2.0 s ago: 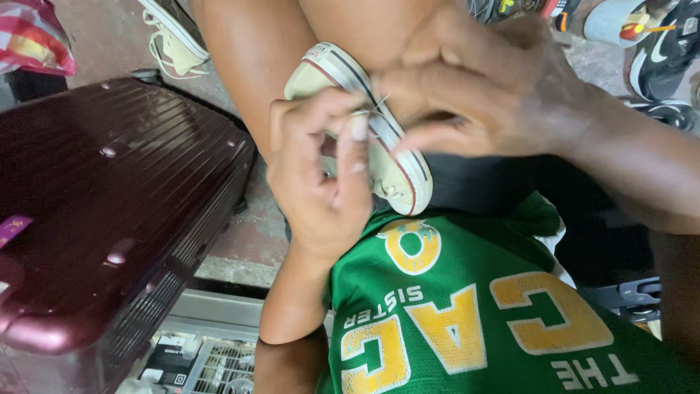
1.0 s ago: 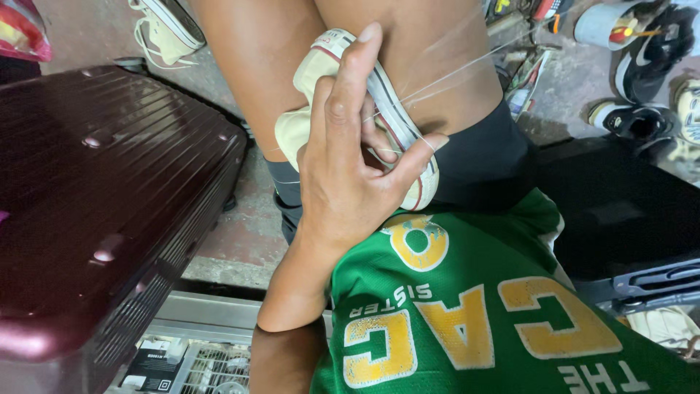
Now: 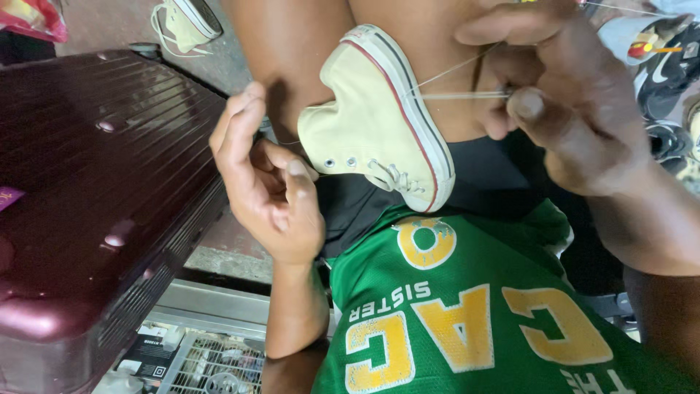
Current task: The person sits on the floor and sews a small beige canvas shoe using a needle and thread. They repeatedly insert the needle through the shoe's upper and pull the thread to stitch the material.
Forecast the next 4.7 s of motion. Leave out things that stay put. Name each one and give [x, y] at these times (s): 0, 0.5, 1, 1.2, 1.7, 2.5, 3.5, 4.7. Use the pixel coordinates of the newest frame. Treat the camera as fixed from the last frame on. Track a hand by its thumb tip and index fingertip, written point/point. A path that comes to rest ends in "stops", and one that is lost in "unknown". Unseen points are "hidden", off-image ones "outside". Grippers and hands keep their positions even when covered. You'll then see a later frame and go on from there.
small beige canvas shoe: [377, 118] [376, 117] [376, 118] [375, 119] [377, 117] [404, 115] [387, 122] [384, 121]
sewing awl with brass-colored handle: [507, 94] [433, 102] [434, 95] [424, 102] [428, 97] [494, 70] [491, 70] [530, 52]
white sewing thread: [454, 94] [341, 173] [304, 151] [274, 107] [283, 116] [338, 147] [424, 93] [442, 63]
left hand: [309, 153]/[266, 98] [317, 153]/[297, 190] [239, 167]/[234, 185] [327, 154]/[299, 128] [328, 144]/[322, 149] [356, 150]/[333, 148] [346, 147]/[334, 129] [360, 188]/[349, 152]
right hand: [485, 111]/[465, 39] [390, 127]/[401, 54] [397, 122]/[406, 47] [413, 145]/[420, 28] [405, 142]/[418, 53] [437, 114]/[462, 51] [432, 85]/[450, 86] [553, 6]/[512, 50]

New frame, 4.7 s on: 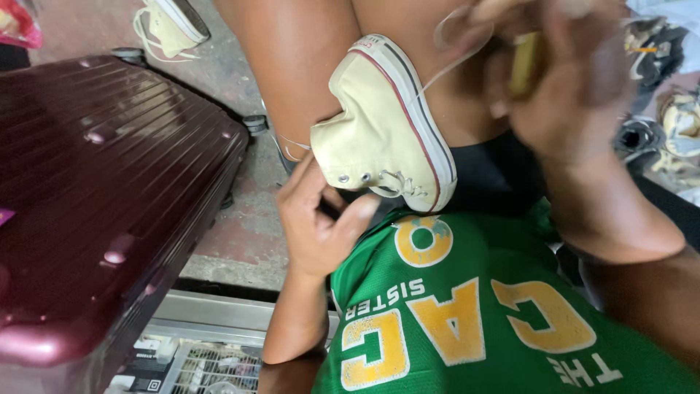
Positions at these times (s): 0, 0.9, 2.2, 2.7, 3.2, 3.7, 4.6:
small beige canvas shoe: [385, 126] [381, 128] [395, 121] [390, 121] [401, 132] [418, 129] [400, 171]
sewing awl with brass-colored handle: [526, 60] [483, 127] hidden hidden [466, 77] [531, 67] [521, 172]
white sewing thread: [443, 71] [458, 50] [458, 50] [458, 50] [290, 162] [293, 181] [298, 220]
left hand: [365, 192]/[351, 157] [364, 140]/[372, 142] [388, 134]/[397, 147] [374, 116]/[384, 120] [226, 187]/[243, 190] [360, 167]/[343, 154] [389, 184]/[390, 166]
right hand: [547, 18]/[508, 58] [438, 122]/[415, 93] [485, 126]/[471, 102] [426, 98]/[410, 77] [451, 94]/[452, 76] [488, 71]/[483, 62] [485, 173]/[471, 168]

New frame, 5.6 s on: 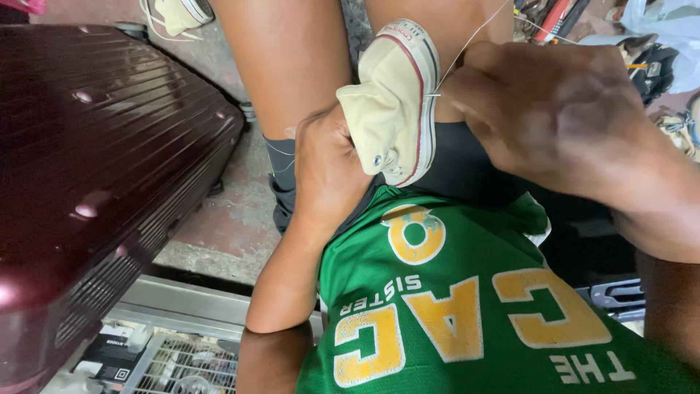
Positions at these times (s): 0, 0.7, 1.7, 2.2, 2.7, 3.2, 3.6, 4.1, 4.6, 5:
small beige canvas shoe: [392, 106] [390, 101] [379, 73] [372, 85] [366, 88] [370, 90] [367, 93] [373, 104] [373, 102] [362, 99]
sewing awl with brass-colored handle: [437, 95] hidden hidden [514, 109] hidden hidden hidden [491, 107] hidden hidden
white sewing thread: [465, 46] [459, 31] [461, 32] [454, 83] [450, 115] [447, 64] [446, 131] [427, 66] [376, 117] [317, 160]
left hand: [389, 126]/[389, 110] [389, 120]/[389, 112] [420, 104]/[425, 84] [408, 129]/[383, 47] [462, 150]/[408, 35] [462, 165]/[405, 25] [450, 146]/[388, 37] [330, 150]/[304, 114] [304, 148]/[289, 126] [325, 159]/[298, 140]
right hand: [461, 122]/[452, 105] [444, 96]/[493, 80] [455, 141]/[480, 102] [459, 126]/[468, 113] [557, 35]/[572, 45] [592, 77]/[592, 75] [478, 120]/[468, 84] [496, 106]/[480, 58] [428, 138]/[408, 130] [385, 136]/[370, 128]

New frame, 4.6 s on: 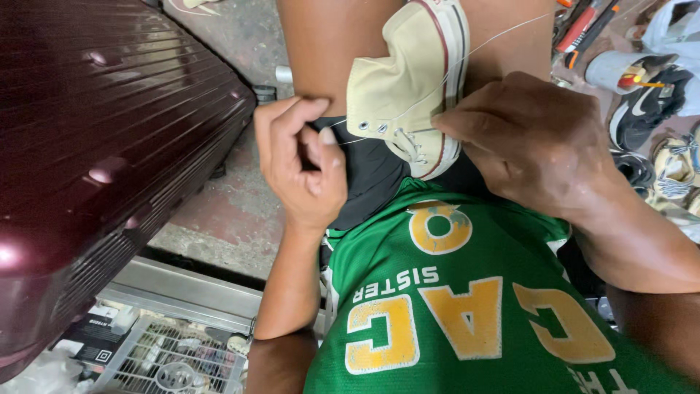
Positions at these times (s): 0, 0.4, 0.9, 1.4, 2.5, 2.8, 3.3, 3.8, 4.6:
sewing awl with brass-colored handle: hidden hidden hidden [546, 82] [476, 64] [479, 54] [465, 75] [504, 91] hidden
white sewing thread: [421, 101] [355, 139] [341, 125] [492, 55] [321, 109] [374, 87] [527, 25] [477, 67] [460, 73]
left hand: [331, 131]/[321, 106] [353, 143]/[331, 120] [357, 128]/[343, 93] [366, 120]/[355, 115] [247, 118]/[244, 153] [365, 115]/[346, 71] [372, 101]/[348, 138] [372, 108]/[334, 137] [354, 111]/[350, 112]
right hand: [465, 130]/[450, 119] [420, 124]/[407, 114] [412, 130]/[406, 126] [491, 117]/[538, 45] [427, 80]/[452, 3] [428, 85]/outside [415, 92]/[442, 17] [468, 147]/outside [431, 114]/[479, 59]

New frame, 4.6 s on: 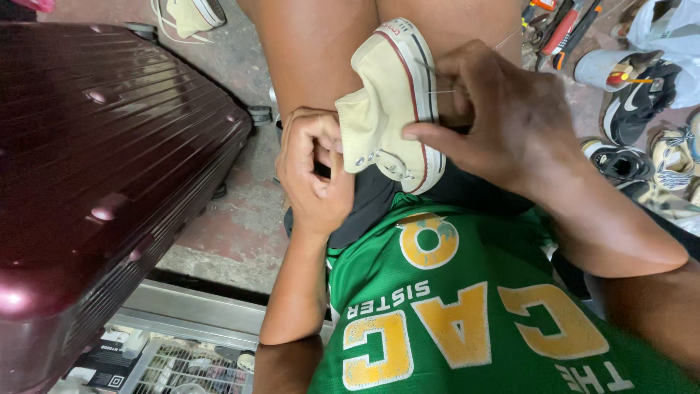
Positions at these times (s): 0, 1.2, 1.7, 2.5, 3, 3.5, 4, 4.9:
sewing awl with brass-colored handle: hidden hidden [543, 39] [558, 101] [500, 117] [501, 117] hidden hidden
white sewing thread: [437, 92] [492, 10] [450, 58] [495, 32] [495, 32] [495, 32] [495, 32] [359, 110]
left hand: [338, 135]/[335, 137] [360, 138]/[334, 163] [379, 174]/[372, 137] [373, 93]/[385, 90] [377, 101]/[389, 110] [378, 108]/[388, 116] [398, 110]/[408, 101] [379, 92]/[385, 86]
right hand: [412, 132]/[452, 81] [402, 55]/[423, 69] outside/[522, 15] [515, 82]/[505, 61] [463, 95]/[449, 73] [464, 98]/[443, 70] [483, 92]/[458, 68] [431, 75]/[428, 53]

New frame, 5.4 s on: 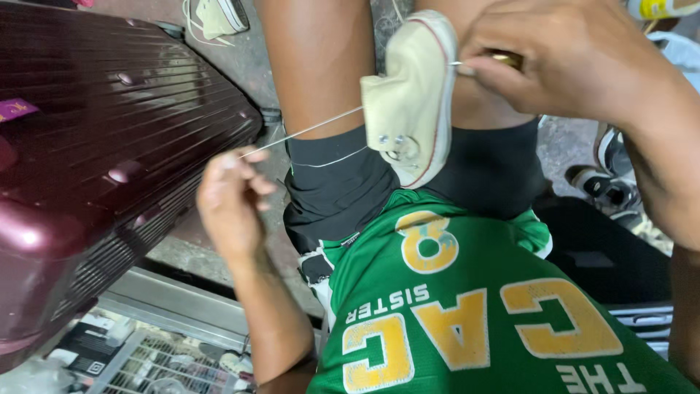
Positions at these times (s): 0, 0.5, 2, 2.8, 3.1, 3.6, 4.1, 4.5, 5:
small beige canvas shoe: [412, 101] [437, 105] [419, 113] [420, 112] [417, 112] [417, 115] [413, 119] [413, 115] [413, 111]
sewing awl with brass-colored handle: [499, 59] [538, 73] [529, 87] [531, 88] [527, 87] [505, 97] hidden hidden hidden
white sewing thread: [306, 130] [290, 128] hidden [319, 164] [341, 167] [311, 134] [316, 165] stops
left hand: [236, 154]/[248, 158] [393, 115]/[397, 75] [358, 155]/[346, 142] [276, 138]/[253, 128] [349, 149]/[328, 117] [363, 142]/[374, 142] [397, 136]/[402, 137] [406, 137]/[404, 127] [407, 128]/[408, 121]
right hand: [470, 74]/[478, 62] [502, 79]/[508, 67] [492, 94]/[493, 84] [492, 90]/[493, 83] [489, 90]/[489, 80] [486, 109]/[488, 91] [487, 103]/[481, 94] [481, 108]/[477, 100] [464, 110]/[481, 97]

